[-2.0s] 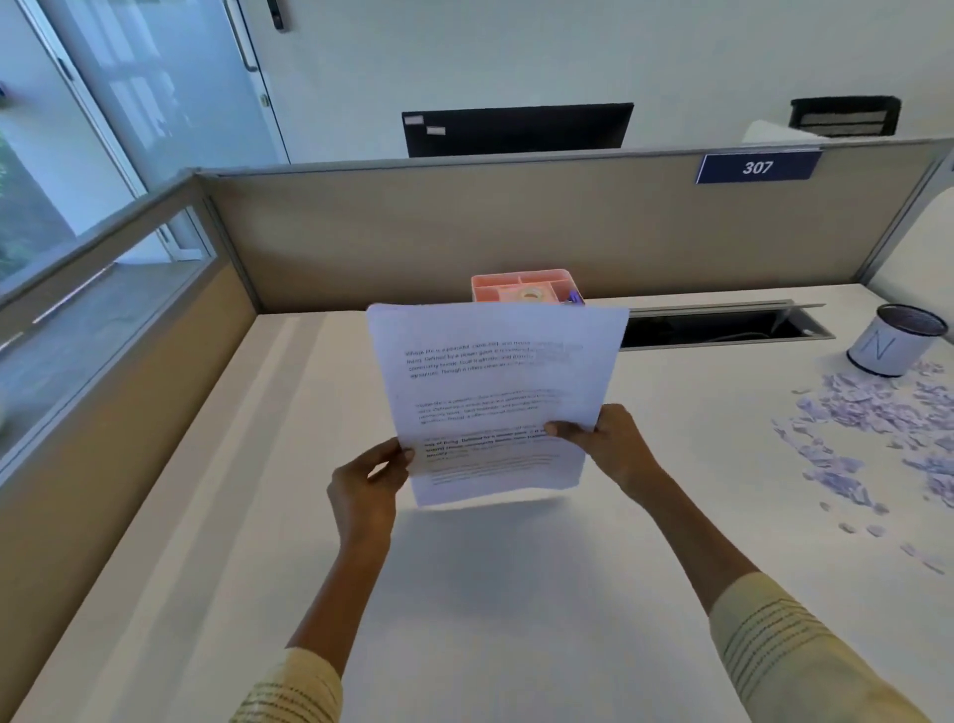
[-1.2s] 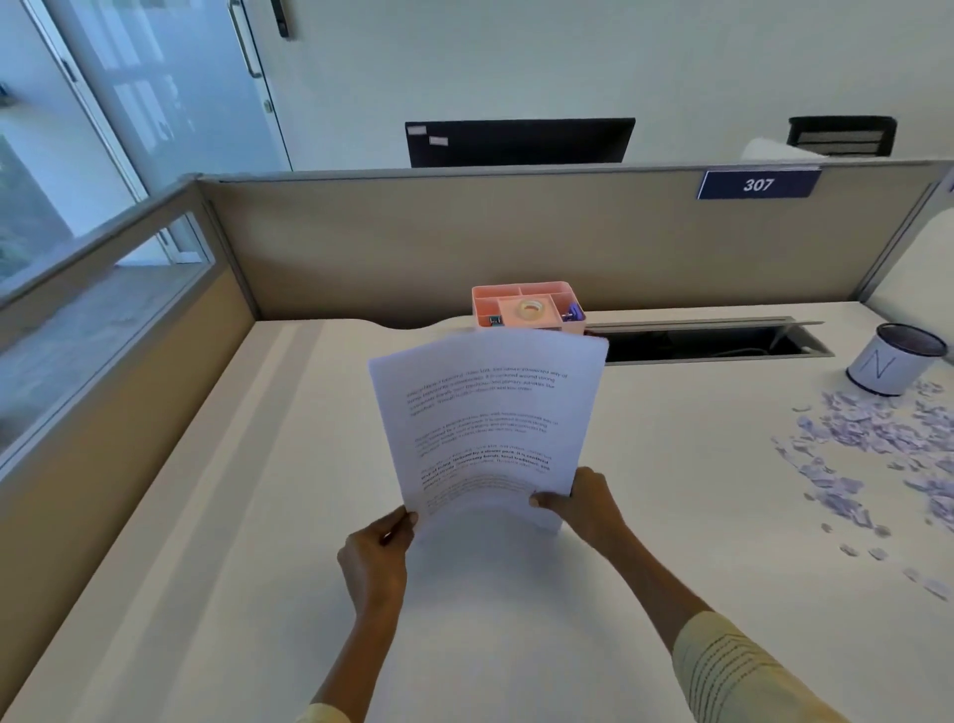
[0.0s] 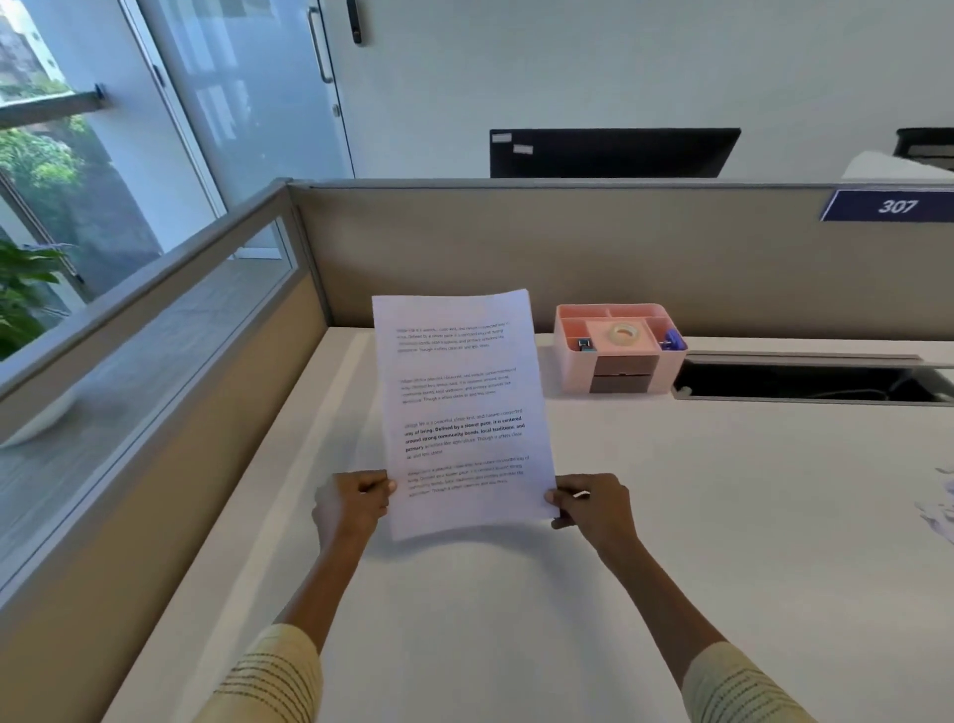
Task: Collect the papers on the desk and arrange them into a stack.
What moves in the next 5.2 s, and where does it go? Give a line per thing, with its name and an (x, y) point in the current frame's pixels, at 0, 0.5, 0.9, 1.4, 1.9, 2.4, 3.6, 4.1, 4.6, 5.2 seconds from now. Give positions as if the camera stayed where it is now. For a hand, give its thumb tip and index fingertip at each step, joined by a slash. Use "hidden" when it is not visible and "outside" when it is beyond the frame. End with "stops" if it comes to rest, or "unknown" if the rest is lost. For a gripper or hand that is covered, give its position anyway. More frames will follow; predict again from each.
stack of printed white papers: (462, 414) (447, 455) (446, 455) (445, 452) (448, 411) (451, 388) hidden (452, 377) stops
left hand: (394, 486)/(398, 478) (376, 499)/(372, 490) (388, 541)/(370, 499) (385, 538)/(374, 516) (385, 471)/(379, 459) (391, 438)/(388, 428) unknown
right hand: (556, 499)/(549, 488) (521, 513)/(525, 504) (506, 527)/(515, 513) (522, 534)/(513, 525) (509, 478)/(503, 470) (507, 465)/(498, 451) unknown

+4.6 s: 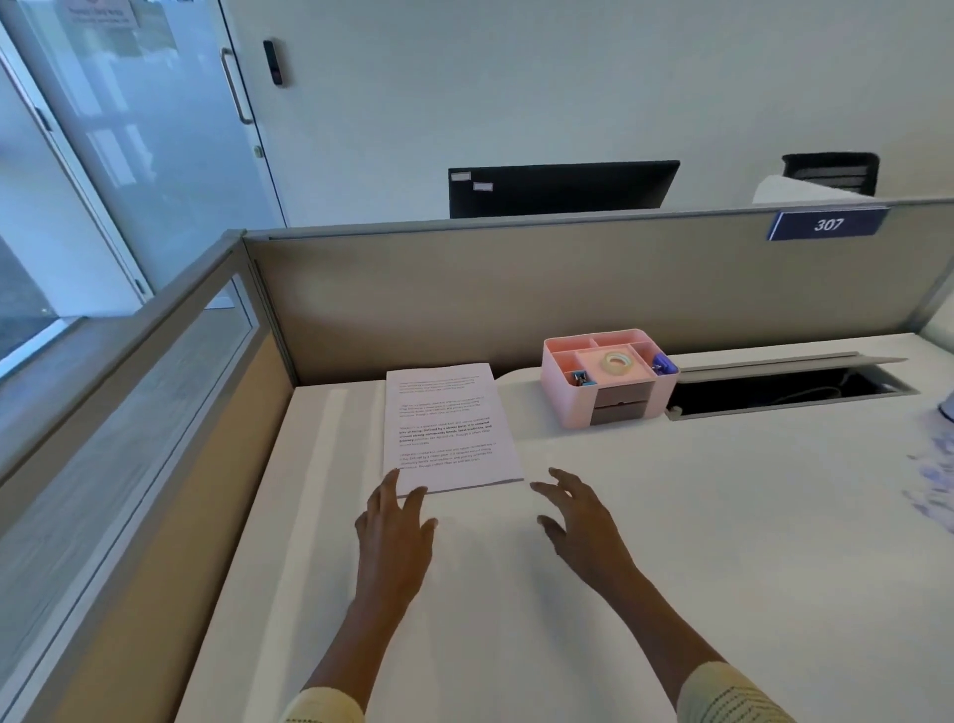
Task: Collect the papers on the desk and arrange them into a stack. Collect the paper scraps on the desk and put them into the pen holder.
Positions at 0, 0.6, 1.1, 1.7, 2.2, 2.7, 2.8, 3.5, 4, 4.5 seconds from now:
left hand: (428, 547)/(418, 509) (595, 531)/(580, 498) (826, 531)/(805, 501) (864, 509)/(830, 485) (869, 474)/(818, 461) (866, 477)/(815, 460) (867, 476)/(812, 460) stops
right hand: (541, 518)/(534, 484) (716, 552)/(697, 524) (939, 551)/(917, 528) outside outside/(951, 436) outside outside outside outside outside

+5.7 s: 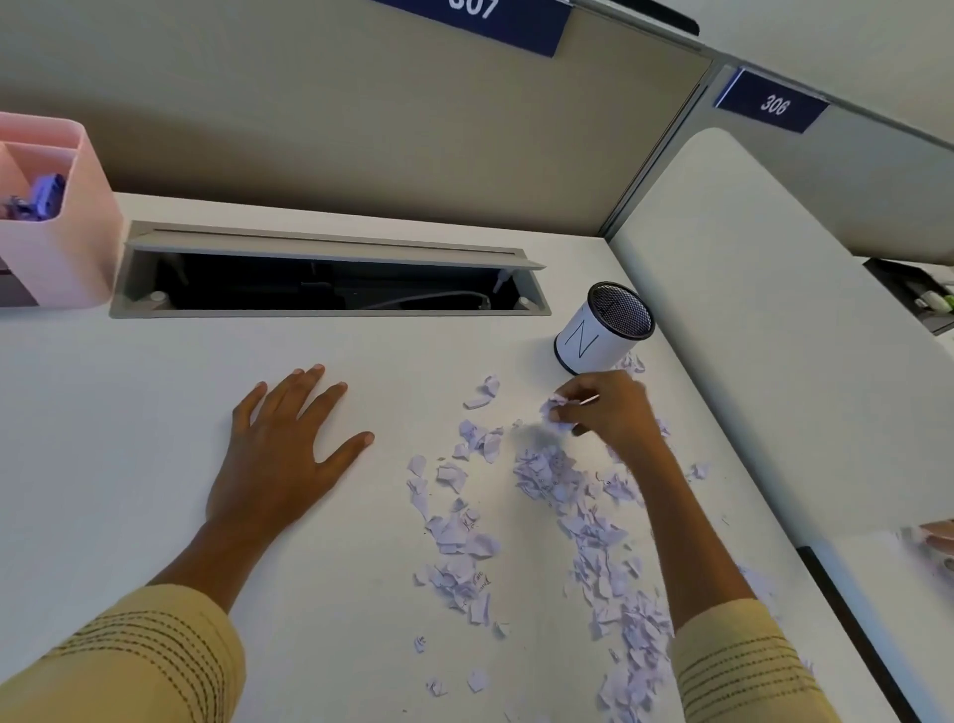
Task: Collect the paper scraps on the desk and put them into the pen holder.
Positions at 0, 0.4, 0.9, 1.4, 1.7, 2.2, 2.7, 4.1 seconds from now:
pinch of white paper scraps: (555, 410) (630, 305) hidden hidden hidden hidden hidden hidden
pinch of white paper scraps: (546, 473) (546, 473) (542, 465) (601, 393) (625, 312) hidden hidden hidden
right hand: (552, 416)/(555, 404) (629, 304)/(637, 295) (522, 465)/(537, 435) (590, 387)/(594, 377) (624, 311)/(629, 305) (466, 423)/(471, 370) (506, 451)/(494, 445) (638, 360)/(637, 360)

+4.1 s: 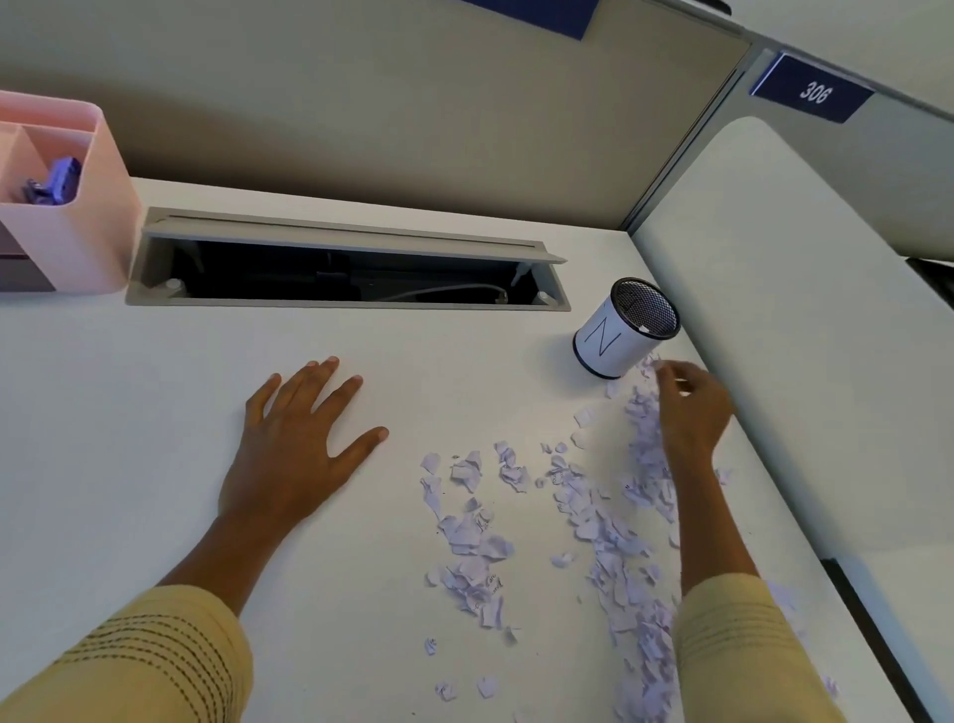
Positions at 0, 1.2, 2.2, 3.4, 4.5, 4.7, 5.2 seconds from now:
pinch of white paper scraps: (656, 373) (669, 314) hidden hidden hidden hidden hidden
pinch of white paper scraps: hidden (640, 434) (633, 414) hidden hidden hidden hidden
pinch of white paper scraps: hidden hidden (560, 471) (536, 463) (649, 304) hidden hidden
pinch of white paper scraps: hidden hidden hidden hidden (467, 472) (467, 472) (487, 496)
right hand: (662, 360)/(661, 360) (668, 323)/(673, 311) (621, 407)/(624, 400) (513, 474)/(526, 443) (650, 305)/(651, 295) (528, 397)/(541, 367) (484, 500)/(473, 493)

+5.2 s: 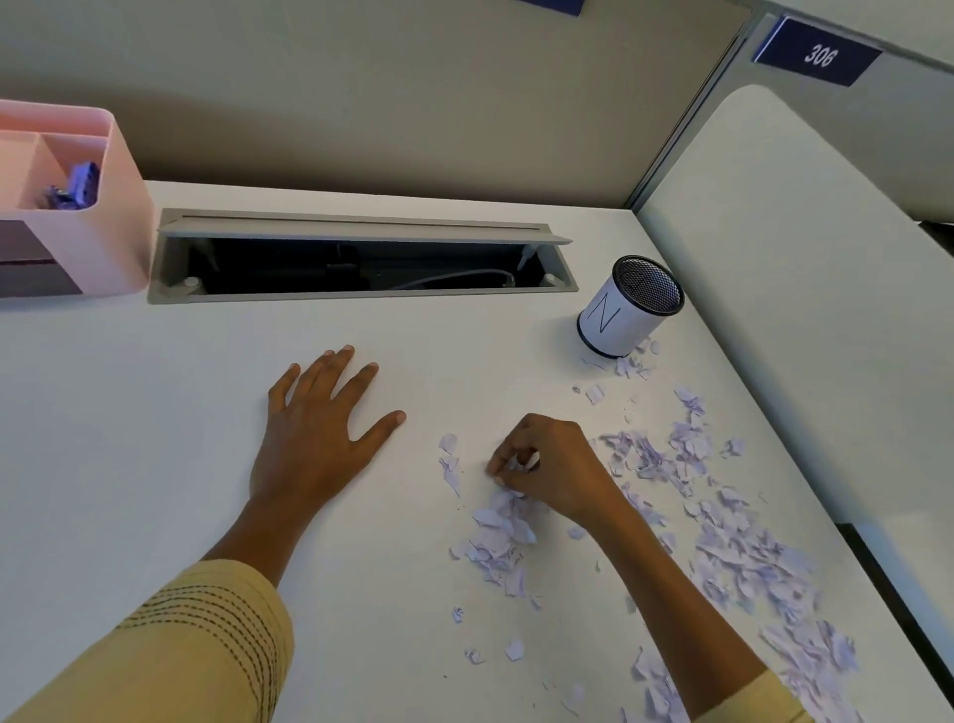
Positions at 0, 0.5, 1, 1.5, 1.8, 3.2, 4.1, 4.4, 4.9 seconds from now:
pinch of white paper scraps: (504, 474) (647, 300) hidden hidden hidden hidden hidden hidden hidden
pinch of white paper scraps: hidden hidden (622, 449) (587, 446) (631, 360) hidden hidden hidden hidden
pinch of white paper scraps: hidden hidden hidden (503, 524) (503, 524) (615, 356) hidden hidden hidden
pinch of white paper scraps: hidden hidden hidden hidden hidden (466, 513) (466, 513) (490, 537) (577, 417)
right hand: (502, 478)/(491, 471) (650, 303)/(646, 286) (618, 364)/(631, 346) (590, 450)/(587, 439) (630, 357)/(638, 339) (609, 372)/(606, 353) (436, 548)/(420, 465) (484, 568)/(462, 529) (586, 423)/(578, 411)

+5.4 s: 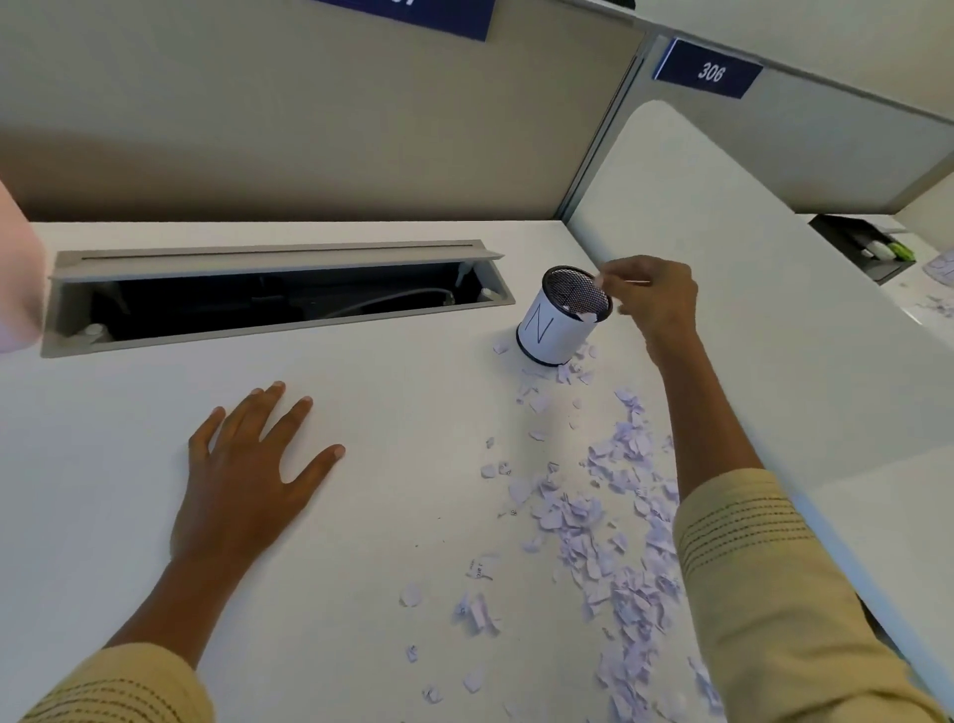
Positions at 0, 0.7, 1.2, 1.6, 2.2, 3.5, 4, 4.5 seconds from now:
pinch of white paper scraps: hidden hidden hidden hidden (562, 399) (533, 405) (578, 290) (565, 292)
right hand: (597, 280)/(599, 270) (604, 363)/(571, 340) (588, 356)/(585, 344) (586, 394)/(567, 374) (560, 308)/(613, 293) (527, 406)/(528, 400) (582, 292)/(582, 281) (481, 359)/(475, 341)

